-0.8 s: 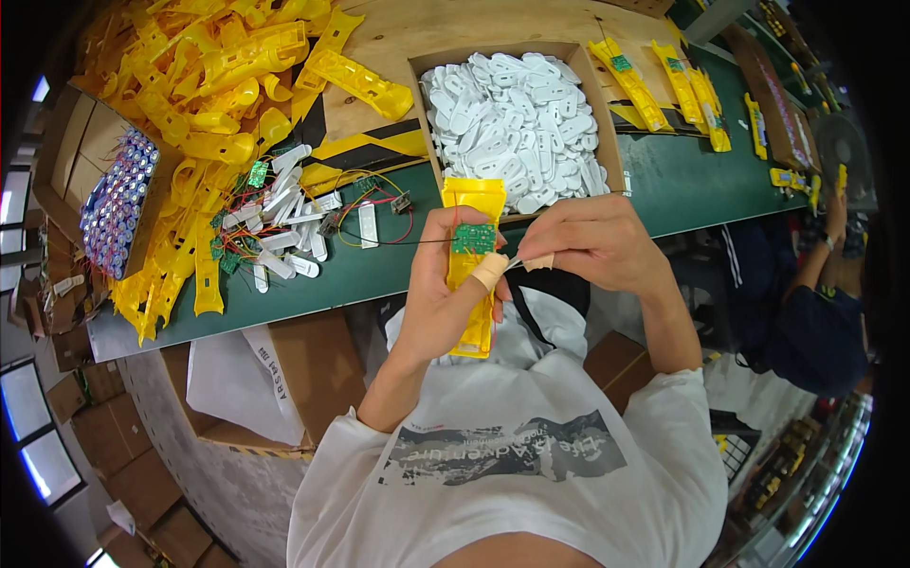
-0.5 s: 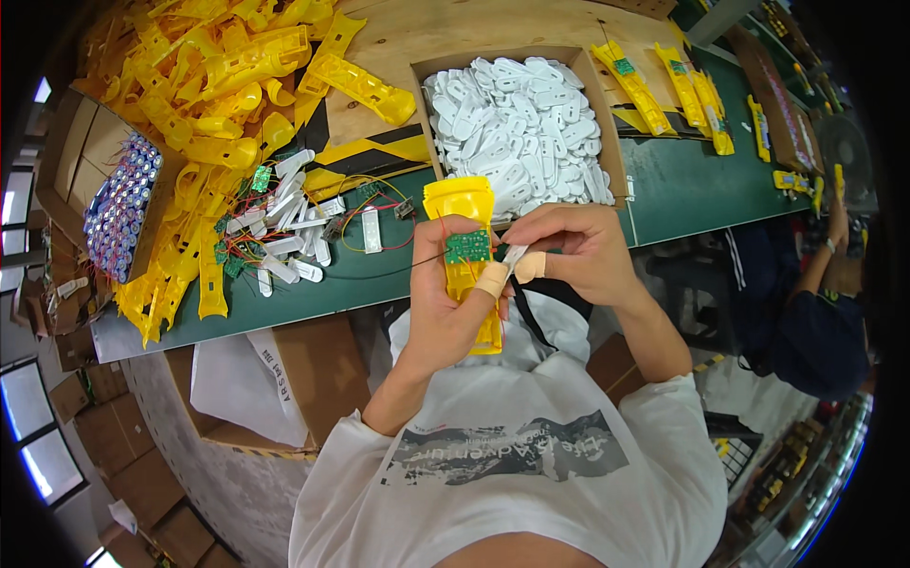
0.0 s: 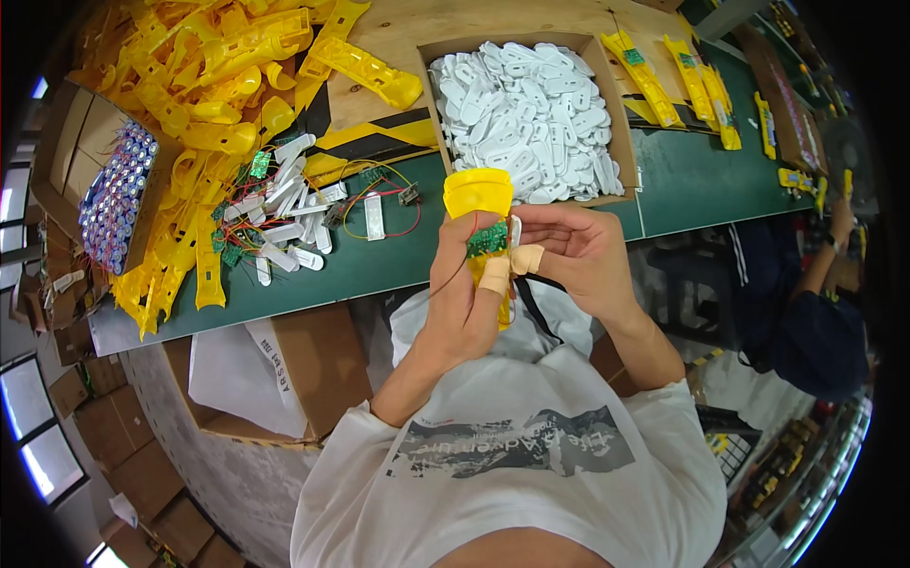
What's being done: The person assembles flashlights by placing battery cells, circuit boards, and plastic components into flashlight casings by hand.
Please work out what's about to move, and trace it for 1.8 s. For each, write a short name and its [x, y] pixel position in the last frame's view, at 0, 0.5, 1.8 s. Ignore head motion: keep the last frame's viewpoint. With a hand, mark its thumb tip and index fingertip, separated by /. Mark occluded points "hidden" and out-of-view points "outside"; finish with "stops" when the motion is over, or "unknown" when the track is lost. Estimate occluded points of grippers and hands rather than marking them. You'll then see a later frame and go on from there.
yellow flashlight casing: [482, 250] [487, 235] [639, 138]
green circuit board with wires: [486, 240] [491, 223] [646, 143]
left hand: [491, 255]/[487, 224] [491, 231]/[488, 219] [615, 260]/[565, 146]
right hand: [521, 260]/[508, 213] [514, 256]/[510, 205] [644, 159]/[654, 113]

